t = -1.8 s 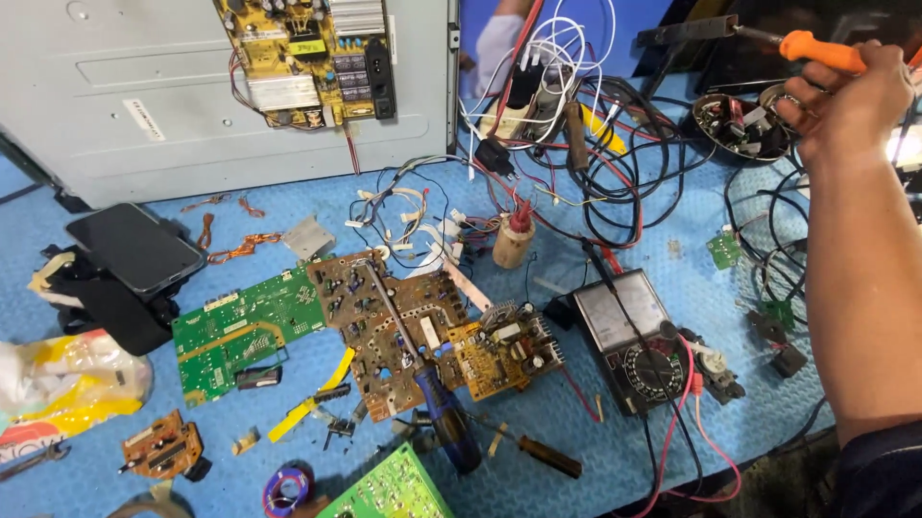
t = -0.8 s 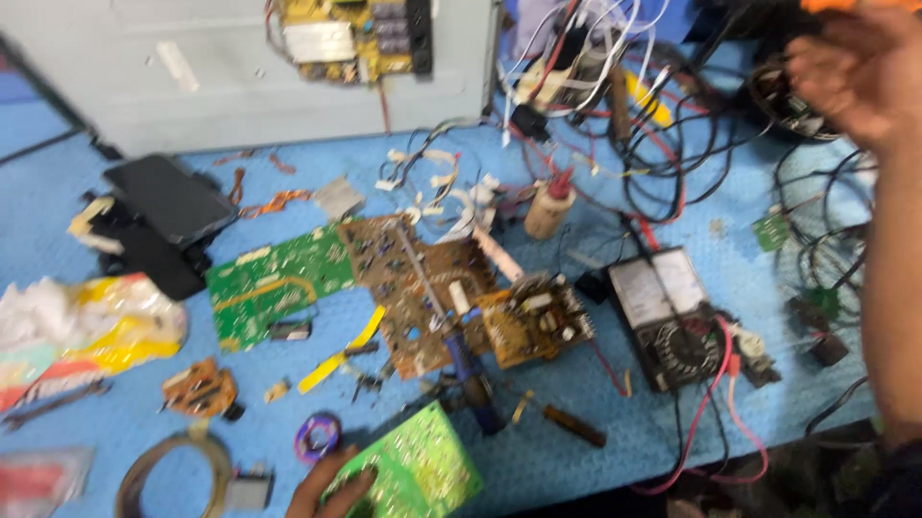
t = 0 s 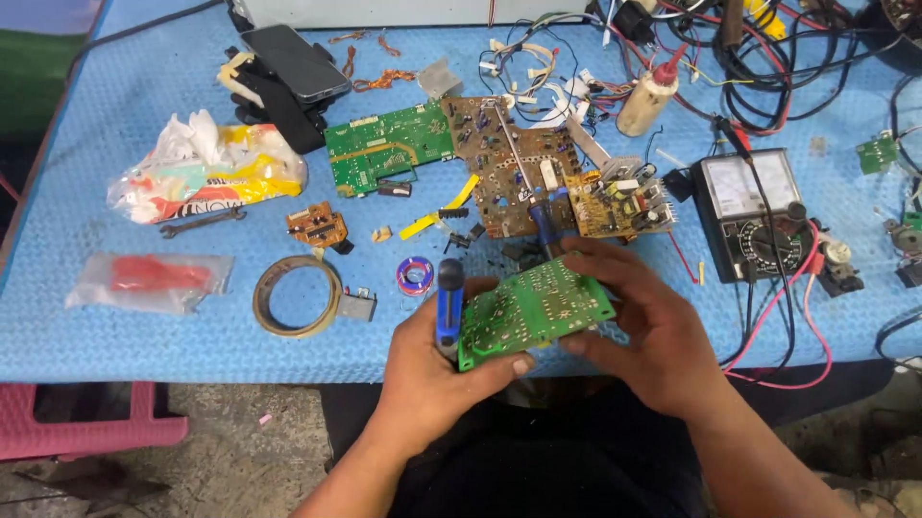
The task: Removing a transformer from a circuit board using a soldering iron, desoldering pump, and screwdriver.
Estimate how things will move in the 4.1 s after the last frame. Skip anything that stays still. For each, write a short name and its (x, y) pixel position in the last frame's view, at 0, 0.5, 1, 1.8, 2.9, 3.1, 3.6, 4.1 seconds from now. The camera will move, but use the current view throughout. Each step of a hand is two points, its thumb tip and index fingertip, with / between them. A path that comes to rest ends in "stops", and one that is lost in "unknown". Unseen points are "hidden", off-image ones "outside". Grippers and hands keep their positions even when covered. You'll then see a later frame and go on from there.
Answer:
yellow circuit board with green underside, transformer and two heatsinks: (534, 311) (667, 279) (670, 303) (575, 323) (610, 362) (611, 371) (602, 381) (595, 380)
blue and silver desoldering pump: (449, 309) (424, 198) (407, 192) (401, 216) stops
left hand: (524, 358)/(496, 288) (426, 222)/(422, 181) (388, 204)/(397, 176) (570, 332)/(542, 278) (638, 427)/(598, 344) (652, 444)/(625, 344) (634, 432)/(620, 361) (629, 430)/(613, 364)
right hand: (567, 341)/(571, 267) (703, 309)/(727, 278) (693, 342)/(733, 305) (596, 384)/(608, 322) (627, 373)/(651, 305) (631, 368)/(637, 307) (626, 365)/(628, 310) (609, 370)/(627, 300)

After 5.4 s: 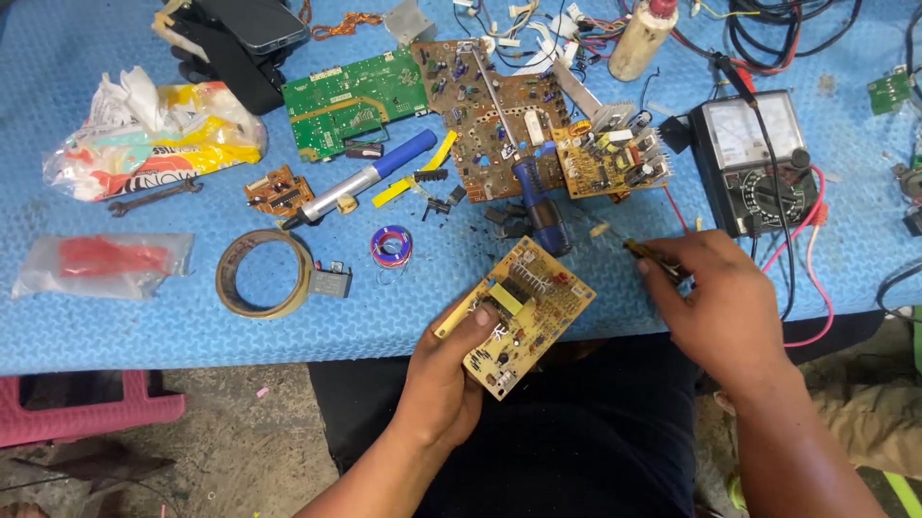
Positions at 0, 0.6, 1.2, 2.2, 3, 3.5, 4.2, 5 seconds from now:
yellow circuit board with green underside, transformer and two heatsinks: (514, 315) (518, 297) (543, 331) (532, 348) (527, 349) (525, 346) (530, 350) (519, 353)
small screwdriver with dark amber handle: (645, 253) (703, 248) (636, 316) (614, 365) (615, 377) (616, 372) (601, 365) (589, 369)
left hand: (488, 311)/(511, 286) (535, 334)/(521, 278) (567, 383)/(561, 302) (537, 404)/(558, 322) (519, 403)/(556, 327) (517, 397)/(552, 323) (532, 404)/(553, 324) (499, 407)/(545, 333)
right hand: (646, 265)/(648, 244) (685, 255)/(677, 225) (567, 355)/(578, 273) (567, 370)/(569, 307) (568, 371)/(570, 310) (565, 366)/(567, 309) (565, 368)/(565, 314) (559, 374)/(559, 315)

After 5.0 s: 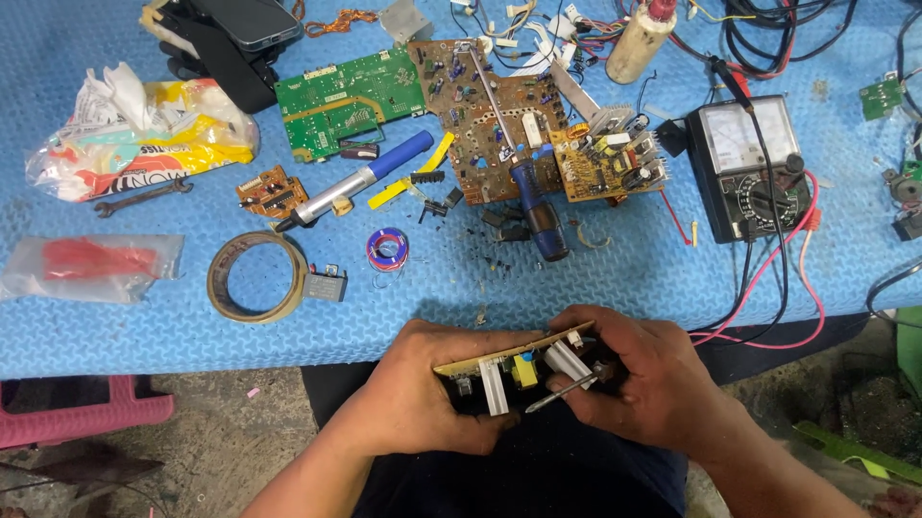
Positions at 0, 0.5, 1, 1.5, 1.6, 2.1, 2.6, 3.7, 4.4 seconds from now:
yellow circuit board with green underside, transformer and two heatsinks: (519, 363) (490, 311) (517, 311) (523, 288) (521, 289) (541, 327) (568, 349) (531, 325) (539, 312)
small screwdriver with dark amber handle: (588, 378) (646, 304) (667, 307) (636, 354) (630, 355) (581, 288) (620, 314) (611, 371) (622, 340)
left hand: (499, 418)/(546, 344) (468, 317)/(466, 268) (467, 293)/(500, 260) (534, 298)/(506, 229) (542, 296)/(506, 236) (556, 360)/(529, 265) (592, 403)/(552, 249) (554, 391)/(516, 261) (554, 362)/(508, 241)
right hand: (559, 384)/(558, 324) (596, 332)/(608, 232) (588, 328)/(580, 277) (568, 344)/(598, 301) (556, 348)/(591, 290) (581, 374)/(544, 270) (594, 421)/(544, 299) (575, 364)/(564, 338) (583, 342)/(575, 348)

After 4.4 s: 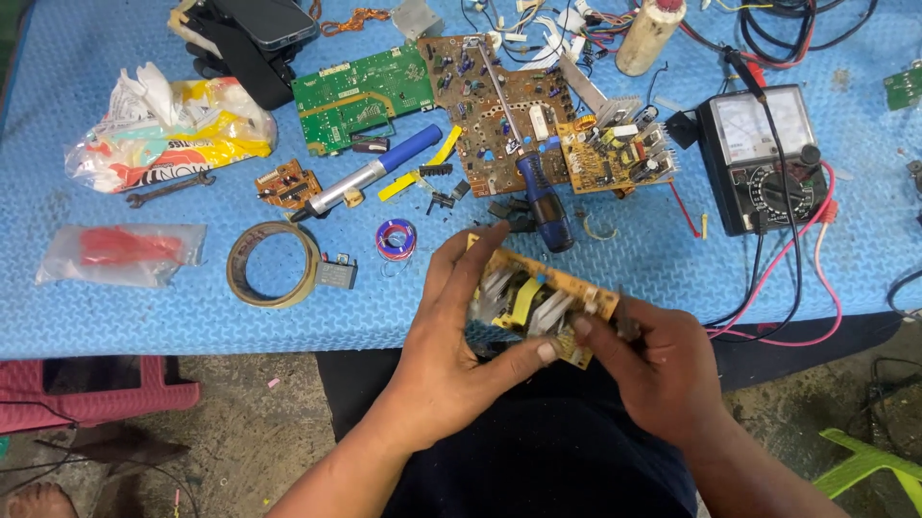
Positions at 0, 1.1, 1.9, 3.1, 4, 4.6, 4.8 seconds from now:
yellow circuit board with green underside, transformer and two heatsinks: (539, 298) (512, 271) (507, 292) stops
small screwdriver with dark amber handle: (624, 328) (636, 275) (590, 342) (557, 332) (545, 330) stops
left hand: (549, 343)/(507, 227) (519, 275)/(501, 230) (525, 289)/(515, 250) (528, 296)/(515, 246) stops
right hand: (585, 330)/(577, 337) (634, 290)/(603, 259) (601, 373)/(581, 326) (571, 378)/(557, 323) (547, 392)/(549, 335) (564, 373)/(549, 317) (549, 387)/(548, 326)

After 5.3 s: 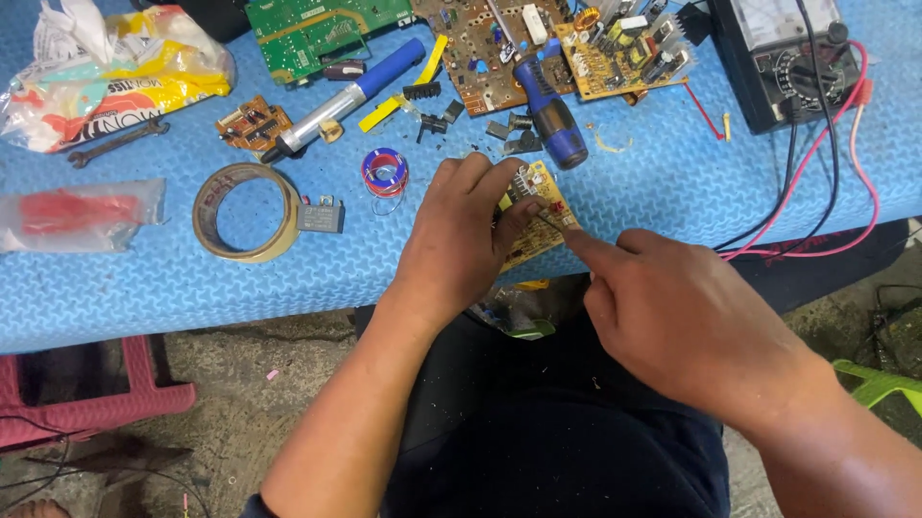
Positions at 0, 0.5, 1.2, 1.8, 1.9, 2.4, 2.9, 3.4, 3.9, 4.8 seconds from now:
yellow circuit board with green underside, transformer and two heatsinks: (519, 213) (520, 212) (515, 214) (547, 231) (542, 215) (524, 197) (548, 189) (540, 190) (517, 213) (512, 217)
small screwdriver with dark amber handle: (565, 233) (557, 235) (685, 252) (628, 230) (621, 236) (594, 250) (595, 255) (638, 273) (620, 289) (548, 296)
left hand: (533, 206)/(517, 163) (535, 202)/(516, 162) (534, 216)/(511, 160) (540, 256)/(579, 199) (534, 220)/(577, 208) (531, 235)/(567, 197) (536, 224)/(574, 209) (490, 226)/(534, 219) (488, 250)/(518, 215) (499, 244)/(494, 204)
right hand: (597, 281)/(567, 231) (582, 300)/(565, 235) (706, 298)/(680, 243) (598, 239)/(582, 226) (584, 247)/(583, 244) (550, 255)/(560, 259) (549, 265)/(558, 265) (643, 290)/(624, 258) (632, 318)/(617, 276) (569, 333)/(543, 283)

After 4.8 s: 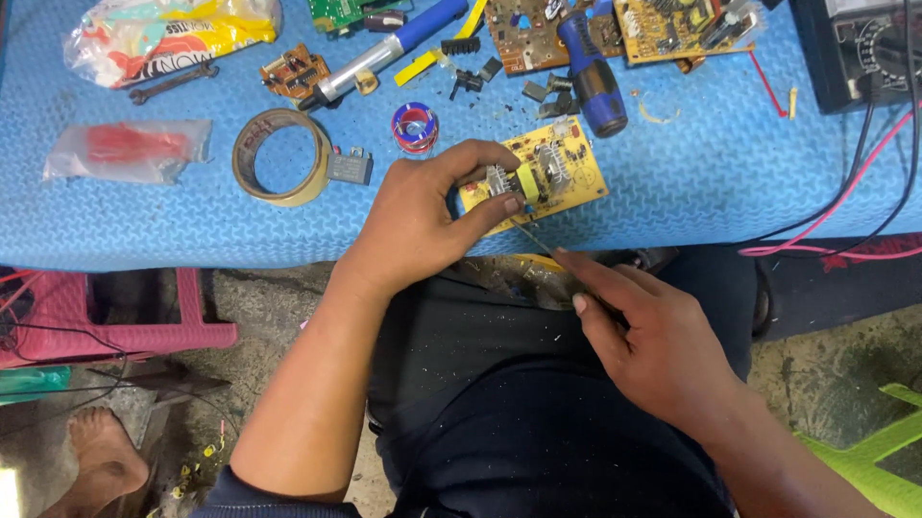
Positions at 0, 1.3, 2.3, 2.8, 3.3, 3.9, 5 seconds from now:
yellow circuit board with green underside, transformer and two heatsinks: (533, 177) (513, 190) (521, 191) (524, 190) (525, 186) (522, 180) (502, 184)
small screwdriver with dark amber handle: (565, 265) (550, 245) (543, 248) (541, 251) (535, 244) (521, 226) (562, 194)
left hand: (517, 203)/(516, 162) (501, 208)/(499, 168) (509, 212)/(507, 173) (508, 212)/(506, 175) (505, 205)/(506, 160) (499, 206)/(499, 158) (525, 234)/(452, 90)
right hand: (581, 304)/(561, 251) (584, 290)/(554, 238) (571, 295)/(545, 246) (562, 303)/(548, 248) (549, 309)/(546, 254) (528, 290)/(526, 231) (525, 227)/(516, 157)

